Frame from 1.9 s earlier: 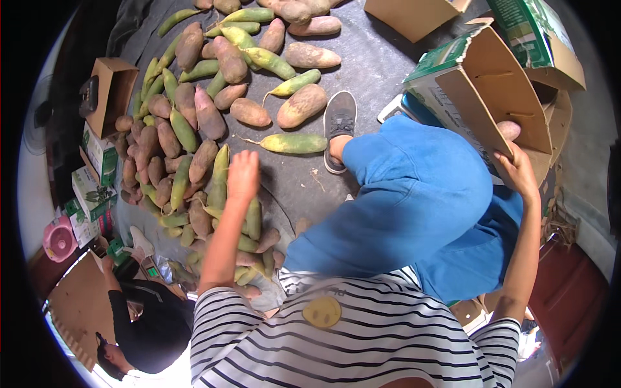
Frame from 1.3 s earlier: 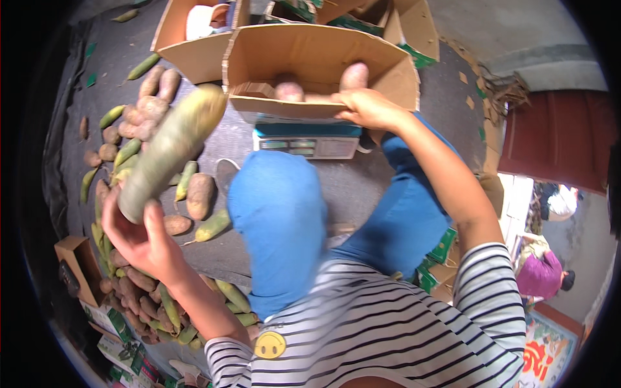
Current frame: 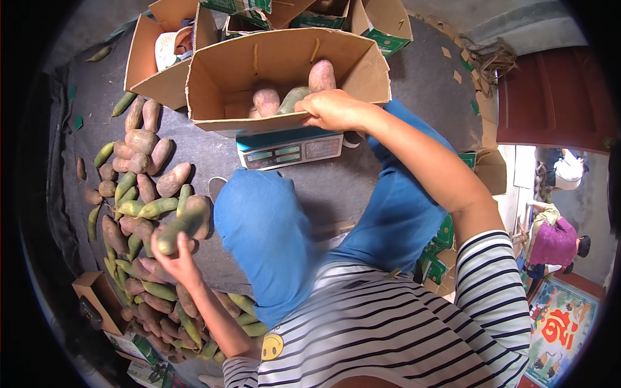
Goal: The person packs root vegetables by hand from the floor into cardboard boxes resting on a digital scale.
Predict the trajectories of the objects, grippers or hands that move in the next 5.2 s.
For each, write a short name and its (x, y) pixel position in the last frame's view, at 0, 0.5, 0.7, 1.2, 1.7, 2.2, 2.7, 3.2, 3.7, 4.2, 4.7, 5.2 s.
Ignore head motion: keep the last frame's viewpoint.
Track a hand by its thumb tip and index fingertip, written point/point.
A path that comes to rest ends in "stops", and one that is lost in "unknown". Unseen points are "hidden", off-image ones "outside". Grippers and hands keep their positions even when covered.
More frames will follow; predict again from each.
pale green radish: (180, 229) (241, 98) (271, 96) stops
tapered yellow-green radish: (205, 301) (205, 301) (205, 301) (205, 301) (205, 301) (205, 301) (205, 301) (205, 301) (206, 294) (210, 287) (214, 283) (148, 131)
oblong brown root vegetable: (221, 302) (221, 302) (221, 302) (221, 302) (221, 302) (221, 302) (221, 302) (226, 297) (218, 257) stops
green and white cardboard box: (289, 80) (289, 80) (288, 80) (285, 80) (280, 84) (270, 92) (267, 92) (270, 94) (270, 94) (273, 91) (281, 81) (286, 80)
left hand: (179, 234)/(157, 229) (254, 111)/(233, 78) (188, 131)/(182, 109) (246, 257)/(240, 250) (262, 268)/(257, 265) (241, 300)/(232, 302) (233, 305)/(237, 313) (225, 304)/(234, 306) (217, 297)/(210, 305) (218, 288)/(211, 294) (225, 286)/(212, 288) (188, 131)/(153, 111)
right hand: (308, 124)/(304, 117) (306, 125)/(301, 116) (306, 125)/(301, 116) (304, 127)/(304, 117) (308, 125)/(306, 113) (313, 116)/(305, 107) (321, 109)/(312, 100) (321, 109)/(314, 100) (322, 108)/(314, 98) (325, 109)/(317, 98) (313, 123)/(311, 114) (306, 124)/(305, 115)

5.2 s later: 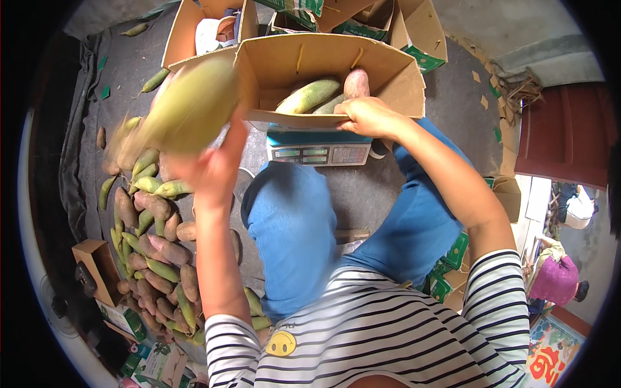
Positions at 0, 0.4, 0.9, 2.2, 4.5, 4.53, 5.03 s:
tapered yellow-green radish: (189, 107) (292, 73) stops
oblong brown root vegetable: (235, 246) (235, 246) (230, 246) (332, 68) (326, 101) stops
green and white cardboard box: (328, 82) (326, 81) (313, 98) (334, 82) (340, 81) stops
left hand: (234, 114)/(205, 86) (216, 157)/(203, 143) (241, 263)/(225, 260) (316, 85)/(319, 51) (363, 154)/(355, 138) (359, 157)/(351, 140) (342, 160)/(340, 143)
right hand: (341, 128)/(341, 119) (338, 130)/(337, 119) (345, 126)/(343, 102) (375, 119)/(368, 122) (375, 117)/(380, 109) stops

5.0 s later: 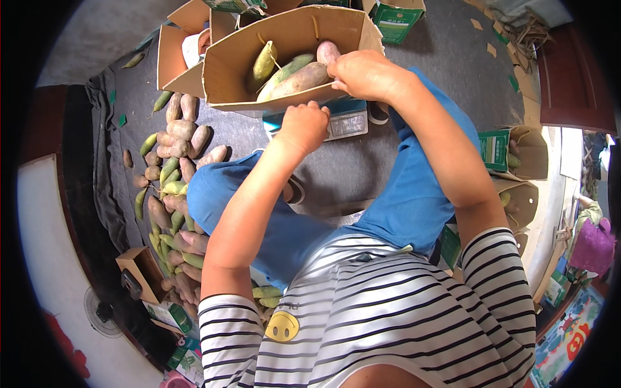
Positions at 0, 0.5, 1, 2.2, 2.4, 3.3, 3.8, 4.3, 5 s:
green and white cardboard box: (291, 58) (292, 63) (294, 59) (313, 70) stops
left hand: (324, 132)/(319, 116) (307, 126)/(295, 121) (310, 121)/(297, 112) (296, 118)/(291, 105) (297, 117)/(292, 104) (297, 117)/(296, 100) stops
right hand: (336, 84)/(341, 77) (334, 89)/(340, 82) (321, 88)/(321, 80) (486, 285)/(486, 290) (472, 281)/(467, 286) (475, 283)/(470, 288) (508, 237)/(505, 244) (499, 235)/(500, 241) (512, 205)/(516, 203)

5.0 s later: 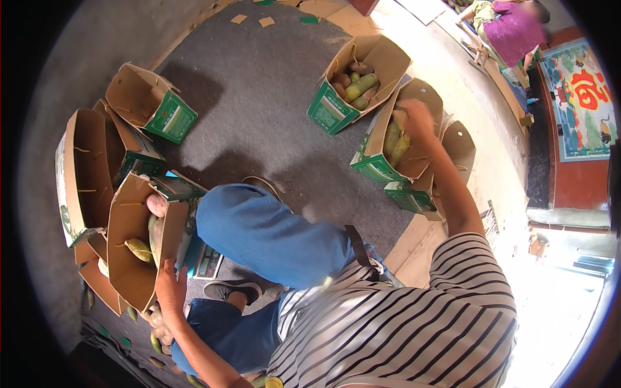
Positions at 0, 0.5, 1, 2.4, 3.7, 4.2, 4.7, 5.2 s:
green and white cardboard box: (150, 241) (150, 236) (143, 238) (251, 94) (306, 59) stops
green and white cardboard box: (83, 175) (83, 175) (83, 175) (83, 175) (83, 175) (86, 180) (109, 196) (124, 214)
green cardboard box: (398, 136) (374, 138) (374, 138) (374, 138) (374, 138) (374, 138) hidden hidden
green cardboard box: (357, 83) (359, 88) (347, 99) (338, 97) (338, 97) (338, 97) hidden hidden
left hand: (182, 269)/(173, 260) (182, 272)/(171, 263) (158, 263)/(149, 259) (203, 152)/(208, 157) (200, 262)/(198, 258) (195, 265)/(190, 262) (196, 263)/(191, 259) (203, 261)/(200, 256)
right hand: (399, 116)/(402, 109) (364, 128)/(369, 123) (325, 130)/(331, 123) (299, 37)/(305, 35) (259, 101)/(260, 97) (82, 205)/(90, 192) (105, 194)/(106, 194) (137, 229)/(129, 225)

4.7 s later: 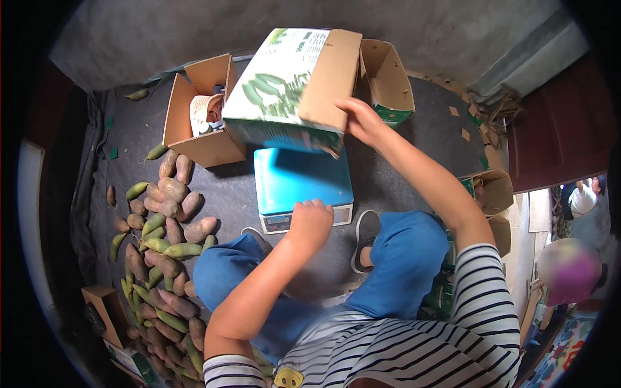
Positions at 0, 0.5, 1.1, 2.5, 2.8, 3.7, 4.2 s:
green and white cardboard box: (293, 89) (301, 122) (305, 162) (302, 156) stops
short green radish: hidden hidden hidden (230, 359) (230, 359) (250, 342) (254, 343)
left hand: (320, 222)/(319, 215) (323, 227)/(322, 221) (325, 236)/(325, 231) (377, 254)/(378, 240) (237, 282)/(229, 276) (263, 347)/(251, 348) (264, 346)/(255, 353)
right hand: (336, 98)/(326, 95) (350, 158)/(341, 145) (342, 210)/(339, 193) (327, 200)/(315, 179) (329, 195)/(318, 172) (344, 180)/(328, 166) (336, 182)/(325, 172)

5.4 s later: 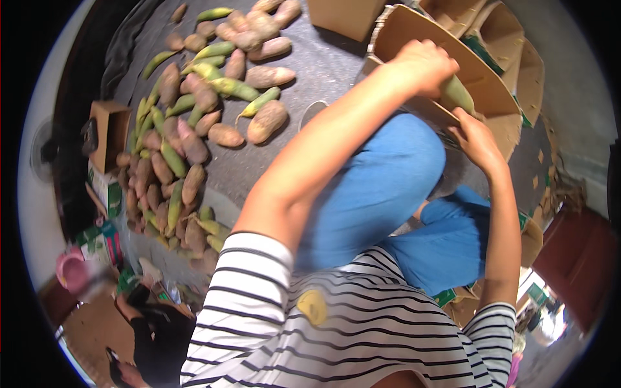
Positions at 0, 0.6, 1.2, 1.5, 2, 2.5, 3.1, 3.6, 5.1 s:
green and white cardboard box: (446, 82) (425, 78) (422, 76) (424, 75) (427, 76) (431, 76) (429, 73) (431, 72) (424, 72)
pinkish brown root vegetable: (225, 269) (225, 269) (229, 270) (227, 267) (215, 234) (273, 169) (252, 167) (269, 169) (269, 169)
left hand: (432, 89)/(446, 69) (272, 218)/(265, 213) (234, 258)/(238, 266) (232, 260)/(238, 262) (230, 230)/(228, 237) (277, 178)/(272, 177) (261, 179)/(255, 178) (284, 182)/(280, 184) (238, 215)/(232, 223)
right hand: (453, 128)/(457, 119) (461, 123)/(460, 109) (462, 127)/(458, 115) (466, 127)/(460, 115) (468, 126)/(462, 110) (475, 121)/(472, 109) (474, 126)/(470, 111) (478, 123)/(477, 108) (475, 122)/(470, 106)

